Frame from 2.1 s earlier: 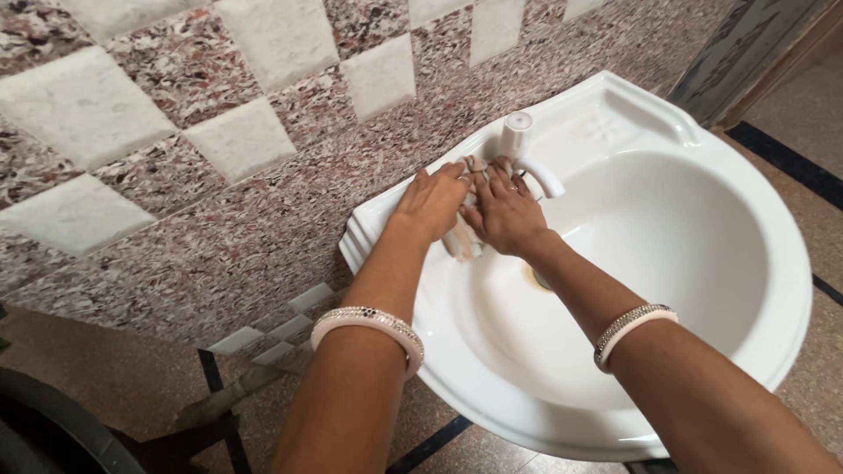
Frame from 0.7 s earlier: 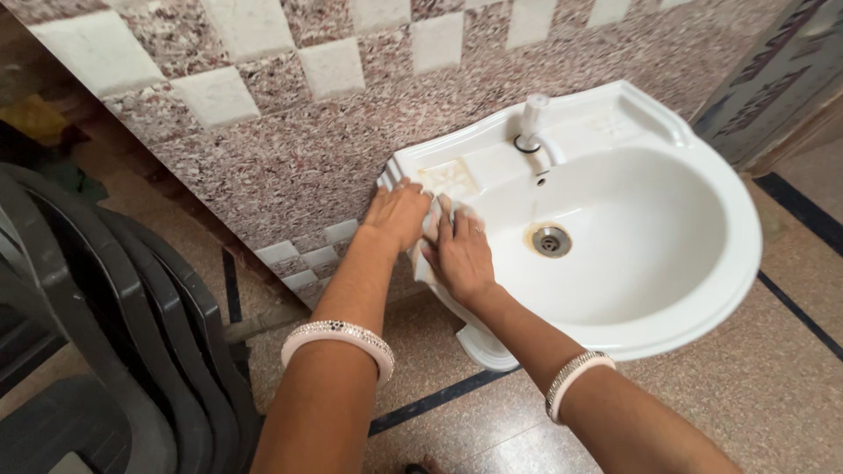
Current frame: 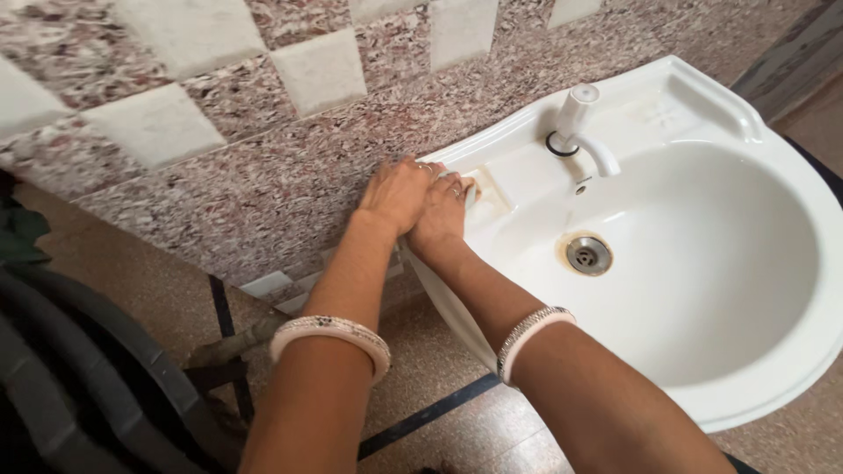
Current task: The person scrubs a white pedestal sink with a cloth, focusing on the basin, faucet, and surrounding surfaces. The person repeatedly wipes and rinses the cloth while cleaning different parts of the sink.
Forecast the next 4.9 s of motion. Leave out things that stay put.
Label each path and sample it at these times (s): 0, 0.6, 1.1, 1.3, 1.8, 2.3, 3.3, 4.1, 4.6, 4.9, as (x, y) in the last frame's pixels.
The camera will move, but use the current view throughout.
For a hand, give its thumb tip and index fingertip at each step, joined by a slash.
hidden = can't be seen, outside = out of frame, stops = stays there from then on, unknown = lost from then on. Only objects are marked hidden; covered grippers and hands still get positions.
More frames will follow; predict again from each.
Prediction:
off-white cleaning cloth: (465, 190) (512, 252) (619, 388) (676, 377) (630, 218) (530, 200) (563, 231) (509, 311) (642, 323) (729, 161)
left hand: (445, 180)/(436, 172) (512, 285)/(508, 260) (640, 351)/(622, 342) (687, 339)/(668, 326) (553, 252)/(567, 234) (497, 242)/(523, 187) (530, 245)/(542, 236) (504, 309)/(511, 296) (645, 338)/(637, 325) (637, 270)/(624, 251)
right hand: (413, 212)/(435, 171) (490, 301)/(505, 258) (624, 360)/(633, 338) (673, 342)/(669, 318) (646, 209)/(663, 218) (516, 209)/(521, 200) (565, 244)/(572, 218) (498, 288)/(488, 306) (626, 305)/(629, 302) (704, 215)/(697, 206)

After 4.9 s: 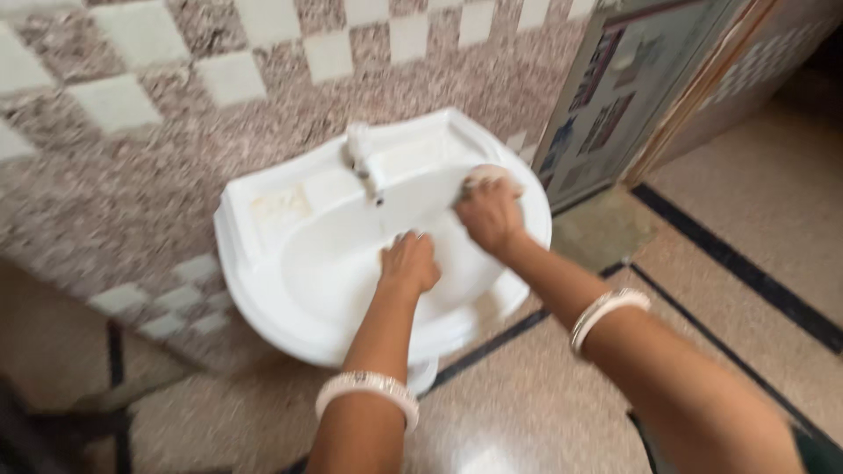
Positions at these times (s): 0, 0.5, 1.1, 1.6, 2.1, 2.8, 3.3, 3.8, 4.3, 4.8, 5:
off-white cleaning cloth: (485, 179) (432, 208) (468, 264) (489, 263) (554, 204) (516, 254) (513, 270) (525, 274) (545, 281) hidden hidden
left hand: (428, 266)/(424, 254) (422, 253)/(418, 239) (444, 298)/(445, 287) (478, 255)/(481, 244) (548, 203)/(536, 190) (537, 258)/(518, 253) (528, 274)/(515, 268) (540, 251)/(537, 249) (540, 209)/(535, 206) (396, 226)/(374, 186) (366, 230)/(348, 186)
right hand: (474, 221)/(474, 216) (441, 242)/(427, 236) (459, 299)/(458, 297) (489, 240)/(486, 247) (556, 206)/(556, 193) (527, 265)/(527, 266) (527, 277)/(530, 278) (533, 256)/(533, 255) (543, 208)/(539, 205) (404, 225)/(391, 194) (373, 226)/(355, 193)

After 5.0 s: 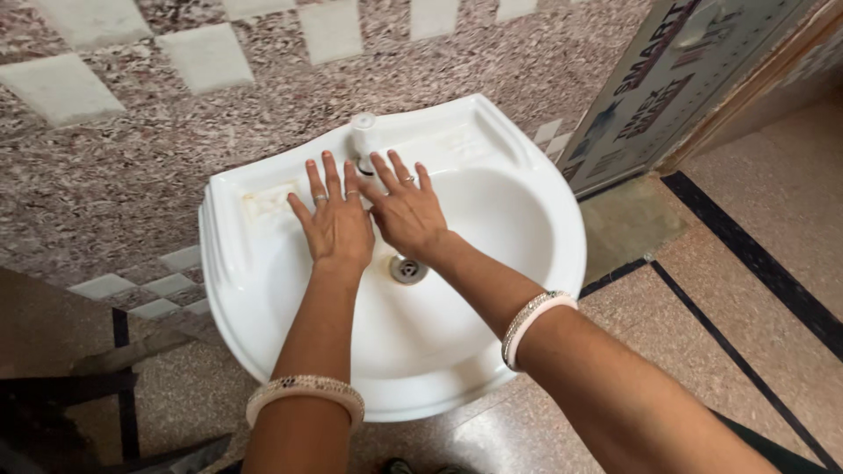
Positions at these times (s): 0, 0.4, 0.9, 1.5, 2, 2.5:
left hand: (366, 216)/(347, 164) (377, 202)/(359, 149) (417, 145)/(376, 110) (408, 138)/(382, 119) (384, 209)/(356, 163) (401, 211)/(367, 162)
right hand: (375, 214)/(355, 174) (390, 199)/(400, 153) (392, 202)/(401, 192) (397, 206)/(401, 193) (403, 227)/(416, 152) (419, 228)/(403, 161)

